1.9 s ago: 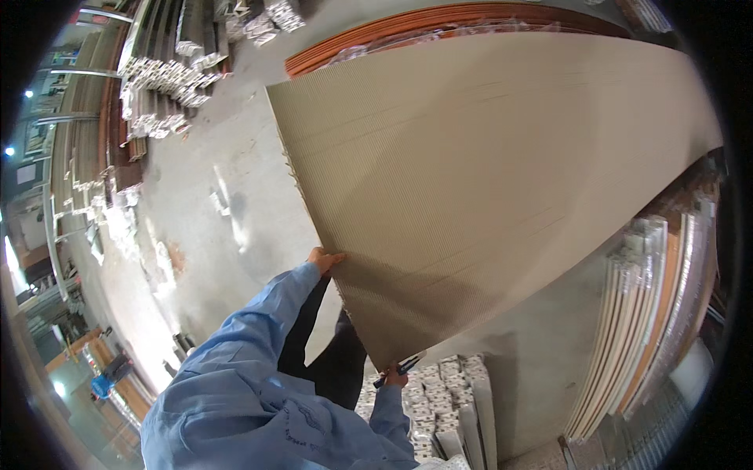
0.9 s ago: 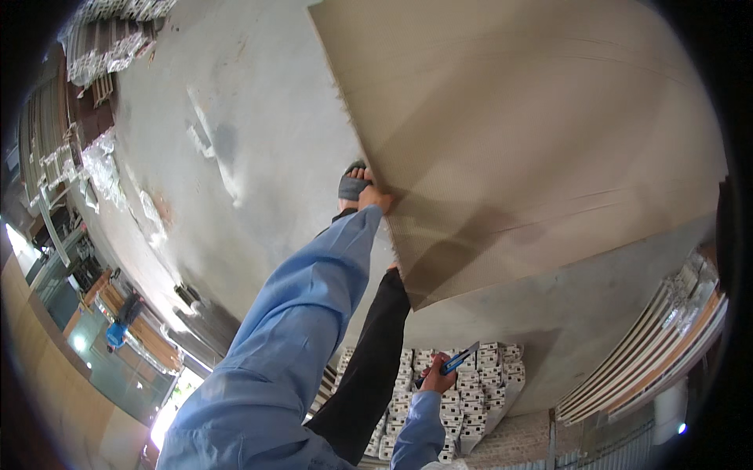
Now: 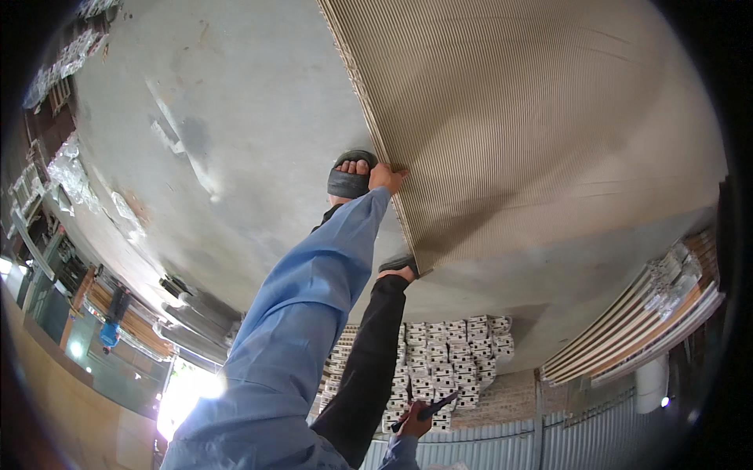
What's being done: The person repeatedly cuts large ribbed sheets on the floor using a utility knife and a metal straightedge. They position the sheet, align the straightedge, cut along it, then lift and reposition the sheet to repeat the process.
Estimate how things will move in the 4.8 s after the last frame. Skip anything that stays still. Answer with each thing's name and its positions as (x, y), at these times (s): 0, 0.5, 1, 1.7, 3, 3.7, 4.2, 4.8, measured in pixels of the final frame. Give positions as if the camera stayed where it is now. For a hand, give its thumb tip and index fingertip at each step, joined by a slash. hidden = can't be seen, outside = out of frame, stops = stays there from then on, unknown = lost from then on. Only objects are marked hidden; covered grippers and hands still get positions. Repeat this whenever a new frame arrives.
blue utility knife: (429, 410) (428, 406) (416, 380) (599, 368) (720, 253) (697, 215) (702, 223) hidden
long corrugated cardboard sheet: (518, 123) (505, 128) (561, 51) (561, 51) (561, 51) (561, 51) (699, 117) hidden
left hand: (405, 175)/(390, 176) (394, 177)/(377, 175) (353, 183)/(342, 169) (624, 271)/(595, 255) unknown
right hand: (417, 402)/(418, 402) (404, 410)/(406, 408) (401, 380)/(400, 379) (591, 383)/(587, 368) unknown

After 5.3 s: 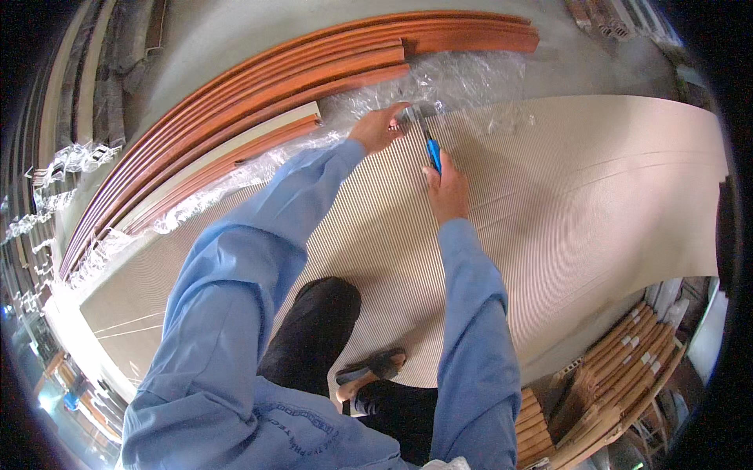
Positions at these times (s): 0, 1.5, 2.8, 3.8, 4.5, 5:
blue utility knife: (433, 152) (456, 250) hidden (502, 355) (518, 369) (515, 369)
long corrugated cardboard sheet: (494, 223) (497, 251) (496, 272) (539, 241) (545, 275) (543, 282)
long metal straightedge: hidden hidden hidden (449, 270) (453, 289) (448, 288)
left hand: (401, 134)/(406, 104) (401, 122)/(413, 100) (417, 180)/(445, 164) (447, 261)/(452, 259) (445, 291)/(460, 288) (443, 291)/(455, 292)
right hand: (428, 171)/(443, 151) (455, 266)/(464, 250) (468, 420)/(473, 417) (491, 348)/(487, 354) (510, 361)/(505, 368) (509, 360)/(505, 366)

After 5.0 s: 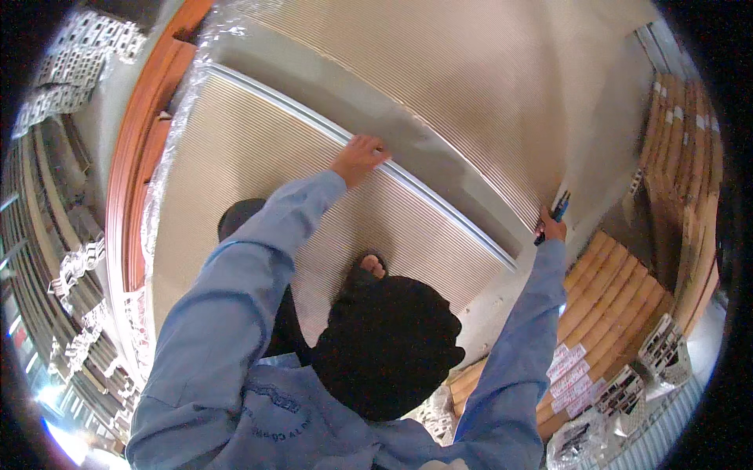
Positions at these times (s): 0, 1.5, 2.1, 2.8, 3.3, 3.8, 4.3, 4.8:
blue utility knife: (557, 213) outside outside outside outside outside outside outside
long corrugated cardboard sheet: (476, 76) hidden hidden outside outside outside (206, 469) (215, 447)
left hand: (375, 163)/(389, 156) (90, 344)/(112, 300) outside/(110, 457) outside/(158, 458) outside outside outside/(202, 468) (213, 467)/(212, 462)
right hand: (541, 205)/(543, 216) outside outside outside outside outside outside outside

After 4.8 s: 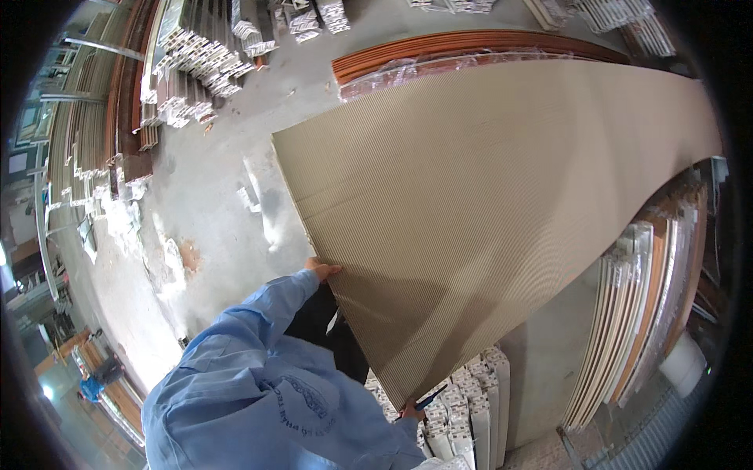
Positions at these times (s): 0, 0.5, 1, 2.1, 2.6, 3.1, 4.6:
blue utility knife: (421, 404) (434, 342) (424, 317) (367, 377) (489, 326) (575, 274) (644, 198)
long corrugated cardboard sheet: (471, 194) (449, 195) (433, 209) (548, 138) stops
left hand: (339, 267)/(329, 262) (373, 214)/(370, 215) (380, 204)/(375, 205) (349, 211)/(344, 212) (374, 212)/(372, 214) (554, 175)/(544, 176) (618, 98)/(615, 97)
right hand: (412, 398)/(410, 404) (424, 337)/(422, 344) (414, 316)/(415, 316) (356, 373)/(352, 377) (478, 324)/(473, 327) (575, 267)/(570, 271) (645, 195)/(642, 194)

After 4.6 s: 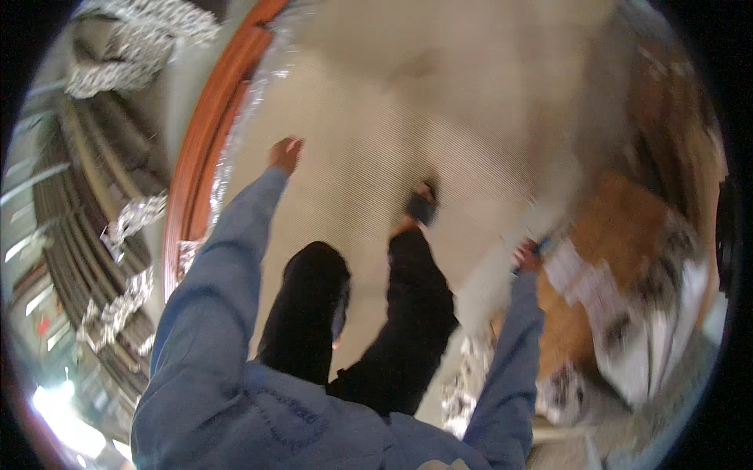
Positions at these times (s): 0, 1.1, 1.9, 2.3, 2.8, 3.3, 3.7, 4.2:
blue utility knife: (535, 249) (555, 227) (419, 68) (321, 48) (317, 51) (329, 56) (336, 61) (335, 61)
long corrugated cardboard sheet: (406, 141) (413, 106) (410, 83) (436, 51) (429, 54) (434, 61) (434, 62) (444, 93)
left hand: (299, 143)/(297, 144) (291, 52)/(288, 51) (302, 57)/(294, 49) (302, 57)/(296, 50) (303, 56)/(296, 51) (303, 57)/(296, 52) (299, 57)/(287, 50) (312, 62)/(296, 41)
right hand: (537, 241)/(532, 237) (545, 222)/(540, 224) (418, 81)/(425, 71) (320, 53)/(334, 50) (320, 57)/(328, 52) (331, 61)/(339, 55) (343, 66)/(351, 61) (340, 67)/(349, 63)

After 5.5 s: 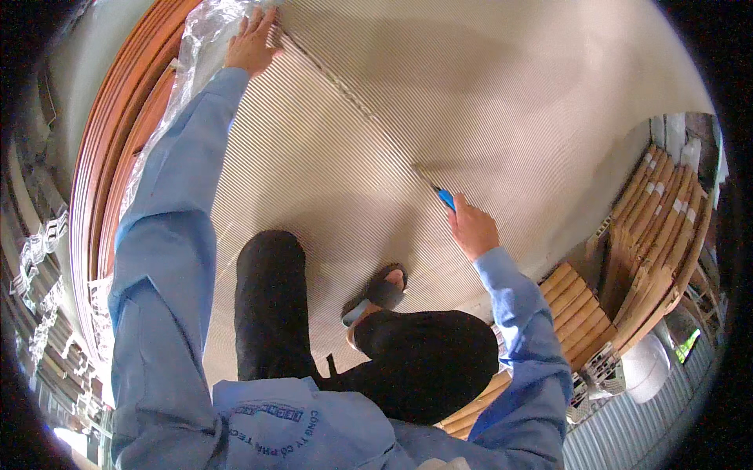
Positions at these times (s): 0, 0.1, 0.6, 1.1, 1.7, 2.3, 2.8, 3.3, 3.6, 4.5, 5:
blue utility knife: (445, 197) (442, 197) (465, 248) (496, 305) (505, 260) (563, 261) (551, 258) (556, 258) (558, 260) (525, 465) outside
long corrugated cardboard sheet: (447, 129) (447, 129) (447, 129) (447, 129) (456, 115) (535, 107) (536, 137) (539, 129) (545, 109) (710, 249) hidden
long metal straightedge: hidden hidden hidden hidden (406, 164) (405, 159) (410, 169) (423, 155) (429, 153) hidden hidden
left hand: (280, 46)/(274, 6) (296, 55)/(290, 12) (334, 102)/(345, 60) (329, 96)/(344, 60) (304, 123)/(317, 99) (413, 178)/(418, 164) (415, 171)/(418, 167) (429, 167)/(439, 154) (476, 165)/(472, 147) outside unknown
right hand: (448, 210)/(460, 204) (446, 211)/(457, 206) (467, 258)/(476, 255) (500, 314)/(502, 310) (494, 254)/(497, 263) (556, 252)/(551, 261) (544, 247)/(541, 257) (547, 249)/(544, 254) (551, 250)/(548, 256) (517, 465)/(512, 463) outside

